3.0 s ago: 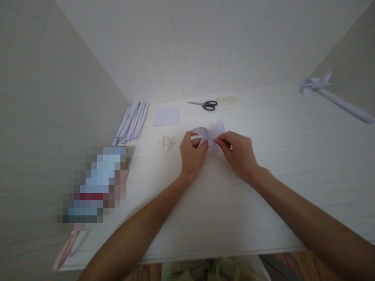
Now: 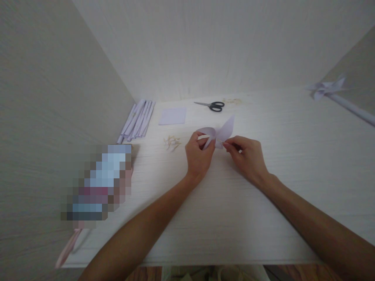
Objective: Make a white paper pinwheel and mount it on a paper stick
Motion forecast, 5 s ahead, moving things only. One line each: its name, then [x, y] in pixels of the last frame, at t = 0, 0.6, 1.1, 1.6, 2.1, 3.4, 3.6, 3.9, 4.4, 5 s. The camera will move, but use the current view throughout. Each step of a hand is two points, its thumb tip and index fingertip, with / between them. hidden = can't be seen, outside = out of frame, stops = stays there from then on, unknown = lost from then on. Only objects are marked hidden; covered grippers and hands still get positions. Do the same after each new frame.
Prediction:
left hand: [216, 140]/[210, 136] [216, 140]/[210, 135] [217, 141]/[212, 136] [218, 142]/[216, 134] [219, 142]/[220, 137] [219, 144]/[221, 148] stops

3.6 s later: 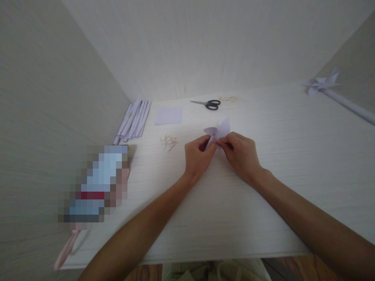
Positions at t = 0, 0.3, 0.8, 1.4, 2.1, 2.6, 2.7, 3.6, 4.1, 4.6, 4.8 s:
left hand: [214, 142]/[216, 147] [214, 142]/[216, 147] [214, 142]/[215, 149] [212, 142]/[214, 147] [212, 140]/[214, 145] [212, 140]/[213, 145] [212, 140]/[213, 145] [214, 141]/[215, 147] [213, 140]/[214, 147] [211, 141]/[217, 134] [209, 140]/[216, 134]
right hand: [218, 140]/[221, 148] [217, 140]/[222, 149] [217, 141]/[217, 146] [215, 145]/[219, 147] [218, 141]/[220, 145] [218, 140]/[220, 146] [219, 141]/[219, 145] [218, 138]/[223, 149] [220, 138]/[222, 144] [225, 138]/[224, 145] [226, 139]/[224, 145]

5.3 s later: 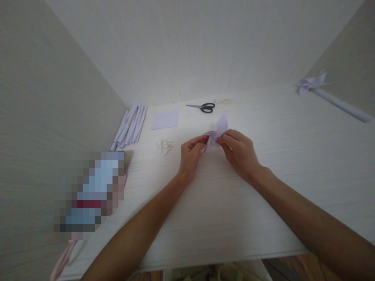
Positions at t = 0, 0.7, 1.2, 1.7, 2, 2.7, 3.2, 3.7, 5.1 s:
white paper pinwheel head: [214, 136] [210, 138] stops
left hand: [205, 144]/[211, 136] [205, 134]/[208, 137] [206, 144]/[208, 140] [206, 144]/[208, 142] [205, 143]/[208, 140] [203, 141]/[207, 138] stops

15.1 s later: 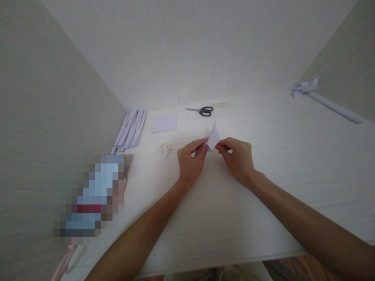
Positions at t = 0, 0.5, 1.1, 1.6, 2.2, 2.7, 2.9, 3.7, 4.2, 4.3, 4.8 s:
white paper pinwheel head: [212, 139] [219, 143] [220, 145] [218, 142] [218, 143] [218, 143] [219, 143] [212, 136] stops
left hand: [208, 145]/[210, 138] [211, 150]/[217, 143] [211, 152]/[216, 144] [210, 149]/[215, 141] [210, 148]/[214, 141] [210, 149]/[216, 141] [210, 149]/[215, 141] [209, 143]/[208, 140] stops

